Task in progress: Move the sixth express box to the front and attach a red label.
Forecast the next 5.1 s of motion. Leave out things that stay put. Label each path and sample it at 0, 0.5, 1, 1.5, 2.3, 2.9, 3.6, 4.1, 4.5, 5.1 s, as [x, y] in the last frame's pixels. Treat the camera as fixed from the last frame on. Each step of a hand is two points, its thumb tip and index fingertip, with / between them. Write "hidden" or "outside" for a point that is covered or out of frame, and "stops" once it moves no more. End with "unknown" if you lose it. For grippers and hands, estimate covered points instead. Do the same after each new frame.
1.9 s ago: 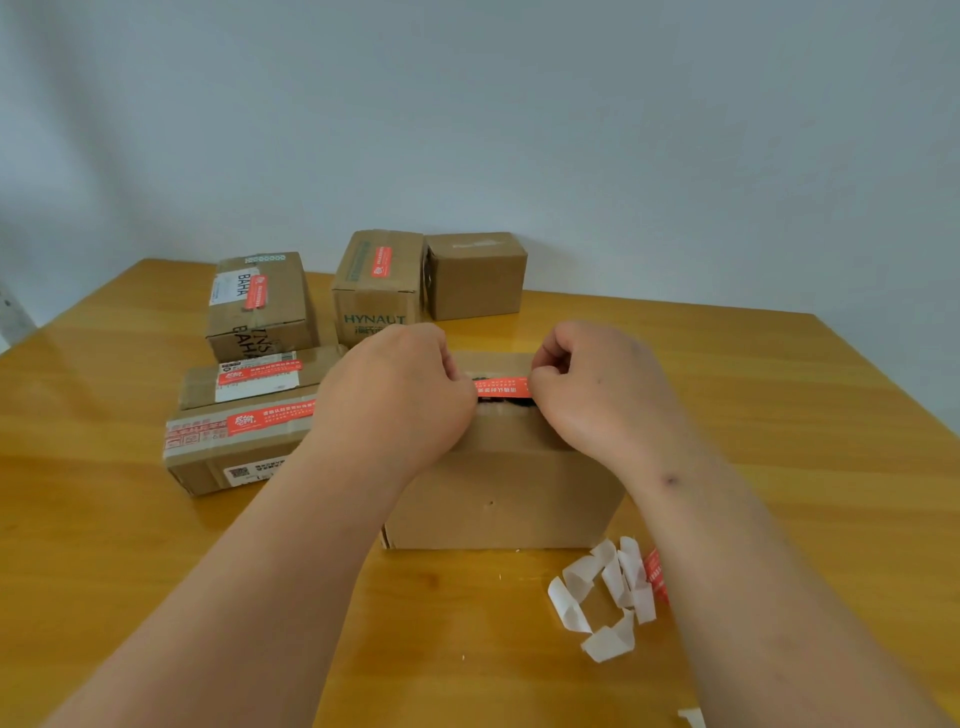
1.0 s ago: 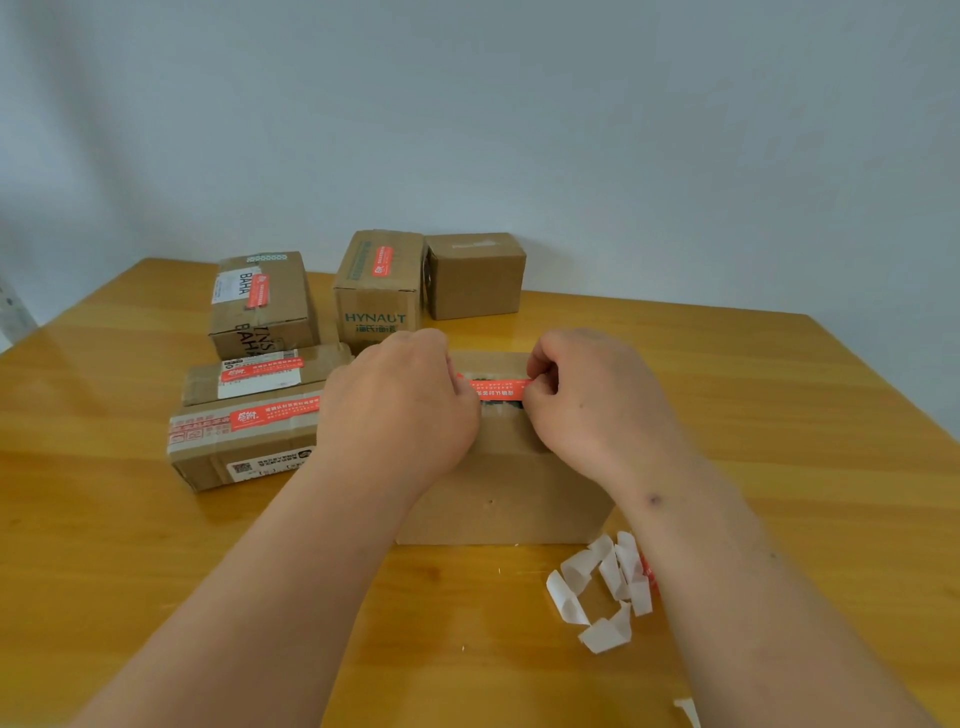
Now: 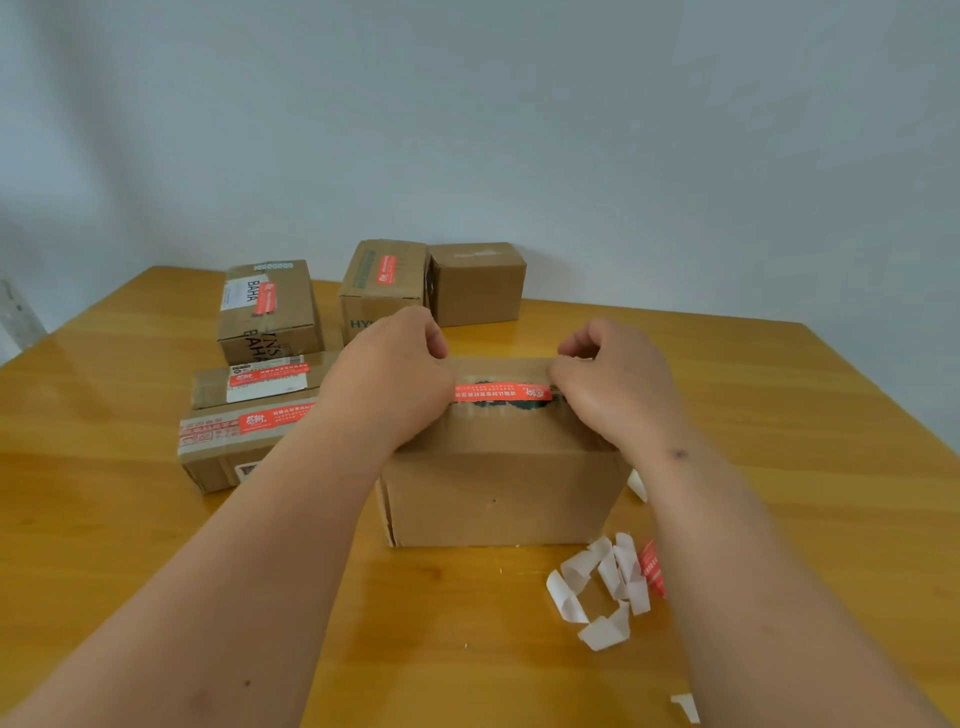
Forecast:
large cardboard box with green-patterned tape: [501, 455] [501, 455] [501, 455] [501, 455] [500, 459] [498, 475] [506, 426] [491, 438] stops
red label: [501, 393] [510, 394] [498, 394] [502, 394] [500, 373] hidden hidden hidden hidden hidden
roll of red labels: [653, 567] [653, 567] [653, 567] [653, 567] [653, 567] [653, 567] [653, 567] [653, 567] [789, 572] [783, 561]
left hand: [443, 361]/[448, 352] [493, 380]/[448, 350] [468, 367]/[438, 343] [444, 369]/[440, 337] [477, 445]/[465, 359] [431, 335]/[416, 386] [495, 343]/[484, 285] [698, 538]/[710, 511] [768, 590]/[772, 568] [749, 549]/[741, 555]
right hand: [553, 362]/[552, 354] [530, 383]/[551, 353] [514, 364]/[553, 335] [552, 370]/[561, 353] [543, 439]/[554, 354] [571, 423]/[550, 384] [670, 356]/[661, 347] [786, 548]/[752, 531] [748, 576]/[748, 567] [729, 558]/[734, 555]

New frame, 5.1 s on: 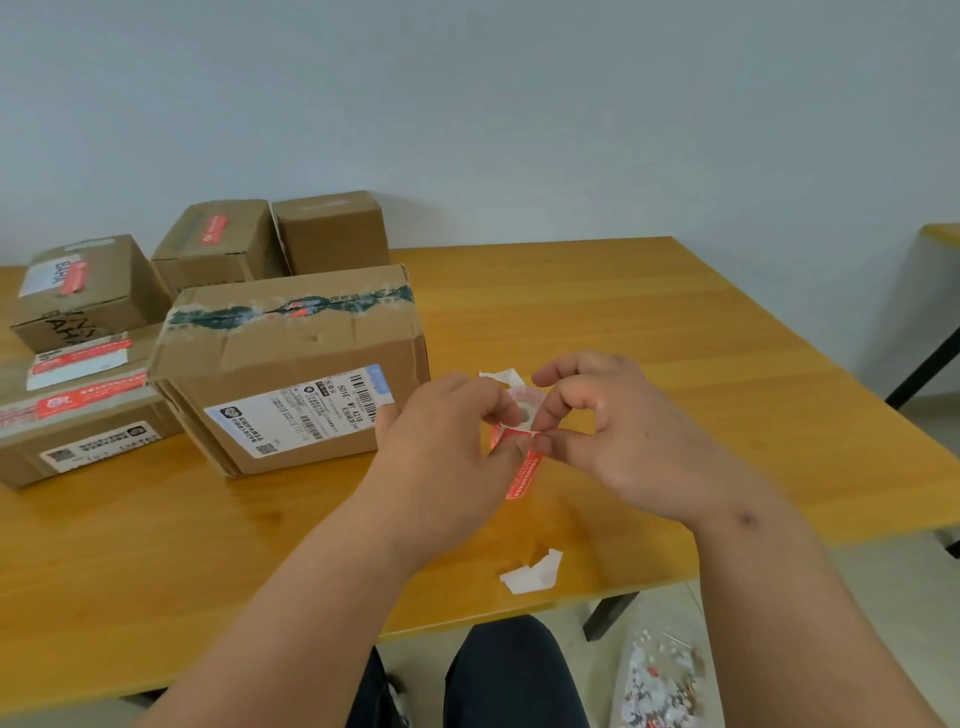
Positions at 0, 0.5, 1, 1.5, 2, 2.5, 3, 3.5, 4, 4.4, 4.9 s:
red label: [519, 468] [502, 481] [487, 476] [484, 461] [482, 453] [482, 444] [484, 432] [492, 428] [491, 419] [497, 418] [482, 411]
roll of red labels: [525, 420] [518, 429] [512, 430] [515, 445] [515, 450] [514, 457] [514, 457] [513, 463] [512, 461] [509, 465] [508, 455]
left hand: [532, 425]/[522, 431] [506, 429]/[504, 461] [495, 424]/[490, 454] [506, 406]/[501, 432] [499, 410]/[490, 439] [502, 425]/[496, 442] [494, 410]/[489, 435] [496, 412]/[494, 427] [495, 405]/[494, 422] [500, 417]/[495, 436] [486, 400]/[477, 427]
right hand: [528, 440]/[531, 435] [516, 451]/[519, 450] [515, 450]/[516, 455] [500, 440]/[510, 434] [491, 450]/[493, 431] [487, 449]/[497, 436] [489, 447]/[489, 436] [489, 451]/[508, 421] [490, 450]/[490, 432] [484, 461]/[497, 442] [489, 455]/[484, 434]

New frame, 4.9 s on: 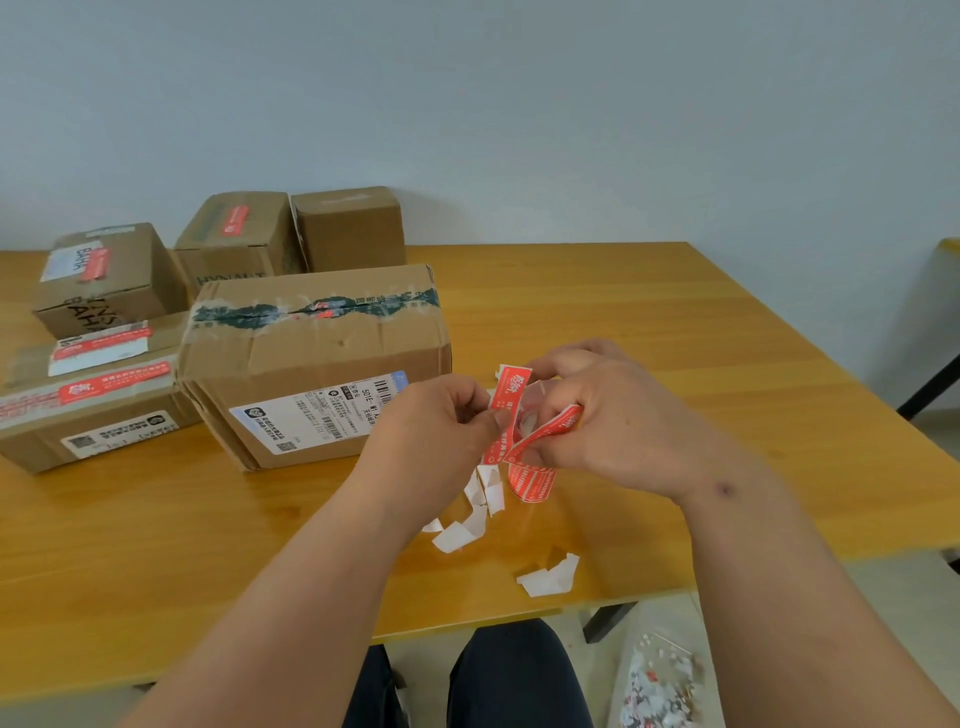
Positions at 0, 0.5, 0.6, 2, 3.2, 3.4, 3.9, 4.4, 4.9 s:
red label: [506, 413] [506, 409] [499, 403] [471, 384] [423, 372] [390, 382] [427, 412] [498, 353] [461, 368]
left hand: [510, 402]/[501, 429] [503, 417]/[499, 430] [494, 413]/[490, 428] [432, 434]/[449, 456] [409, 411]/[414, 446] [415, 397]/[419, 435] [414, 408]/[409, 454] [384, 509]/[357, 523] [435, 473]/[395, 500]
right hand: [513, 457]/[507, 436] [515, 461]/[512, 443] [515, 464]/[525, 454] [471, 348]/[470, 327] [445, 356]/[444, 314] [419, 402]/[413, 422] [439, 394]/[438, 427] [554, 340]/[555, 373] [514, 352]/[519, 383]

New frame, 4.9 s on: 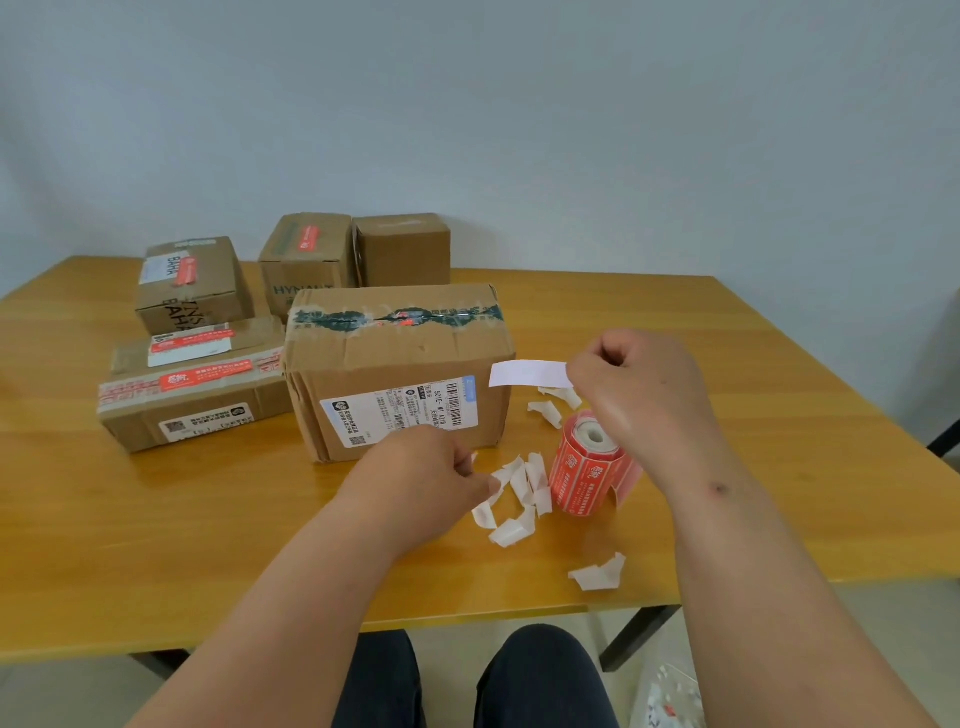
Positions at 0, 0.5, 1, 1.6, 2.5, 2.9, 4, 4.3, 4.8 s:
red label: [533, 374] [528, 379] [461, 352] [422, 350] [390, 274] [395, 307] stops
left hand: [497, 470]/[462, 491] [521, 420]/[507, 392] [450, 339]/[450, 352] [400, 320]/[380, 326] [363, 260]/[366, 237] [373, 290]/[370, 262] [376, 297]/[378, 276] [375, 298]/[377, 265] [375, 298]/[362, 266]
right hand: [580, 362]/[586, 388] [553, 365]/[562, 386] [512, 343]/[497, 333] [468, 359]/[467, 373] [424, 262]/[432, 276] [436, 278]/[442, 304] [422, 295]/[442, 307] [423, 297]/[443, 307] [410, 292]/[456, 286]

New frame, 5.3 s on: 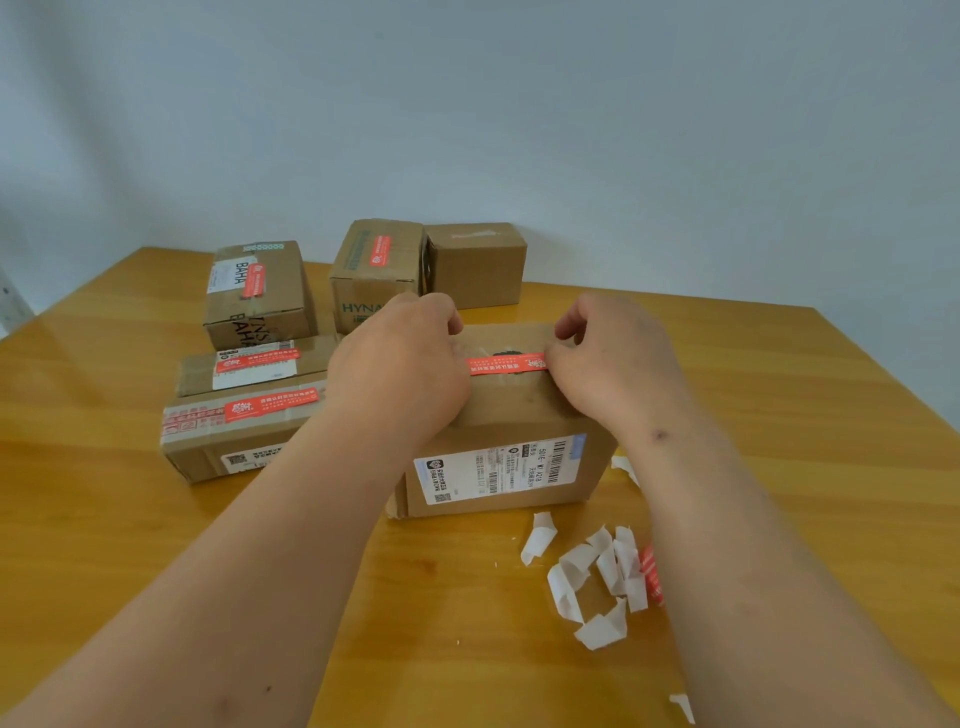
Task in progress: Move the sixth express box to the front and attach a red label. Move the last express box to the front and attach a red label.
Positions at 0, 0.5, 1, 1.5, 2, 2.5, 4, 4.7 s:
large cardboard box with green-patterned tape: [497, 422] [497, 422] [497, 422] [495, 418] [423, 374] [377, 355] stops
small plain cardboard box: [477, 264] [477, 264] [477, 264] [477, 264] [477, 264] [471, 235] [560, 442] [526, 491]
red label: [501, 363] [515, 368] [507, 368] [498, 352] [426, 308] hidden [363, 286] [363, 286]
long narrow cardboard box with red and white tape: [237, 431] [237, 431] [237, 431] [237, 431] [194, 427] [303, 487] stops
flat cardboard box with white and red labels: [255, 366] [255, 366] [255, 366] [255, 366] [238, 362] [232, 356] stops
left hand: [455, 337]/[459, 315] [499, 346]/[471, 325] [440, 365]/[458, 315] [461, 407]/[472, 332] [366, 318]/[379, 272] [452, 251]/[470, 225] [561, 455]/[555, 354] [495, 502]/[501, 398]
right hand: [545, 334]/[552, 329] [550, 341]/[556, 336] [572, 351]/[579, 341] [547, 453]/[558, 321] [451, 399]/[477, 320] [481, 287]/[461, 257] [561, 470]/[537, 349] [559, 502]/[534, 390]

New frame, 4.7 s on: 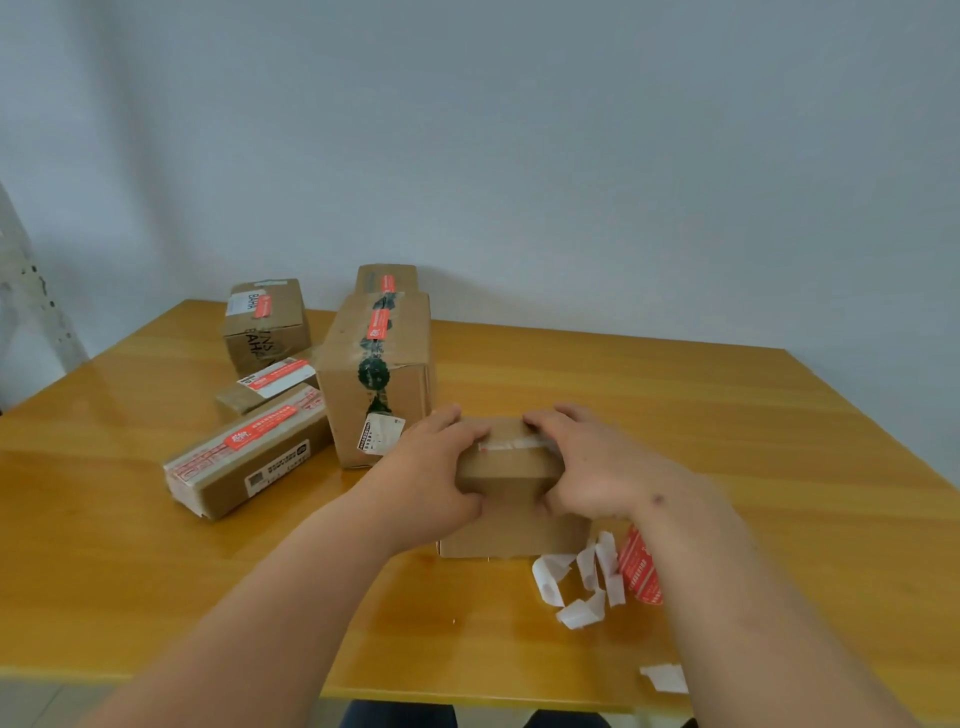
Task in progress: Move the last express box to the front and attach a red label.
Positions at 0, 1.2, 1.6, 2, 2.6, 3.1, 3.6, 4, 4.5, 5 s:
roll of red labels: [642, 567] [692, 543] [667, 542] [670, 531] [672, 530] [668, 530] [673, 531] [664, 534] stops
left hand: [486, 498]/[492, 412] [687, 571]/[692, 538] [622, 558]/[666, 516] [689, 562]/[680, 537] [683, 546]/[680, 573] [662, 542]/[667, 582] [669, 530]/[667, 564] [663, 531]/[656, 562] [677, 523]/[670, 546] [662, 522]/[658, 551]
right hand: [541, 500]/[520, 408] [690, 552]/[678, 521] [717, 550]/[699, 520] [678, 557]/[683, 548] [676, 553]/[677, 550] [666, 563]/[682, 564] [663, 563]/[666, 535] [658, 560]/[697, 562] [650, 552]/[683, 553] [648, 555]/[652, 550]

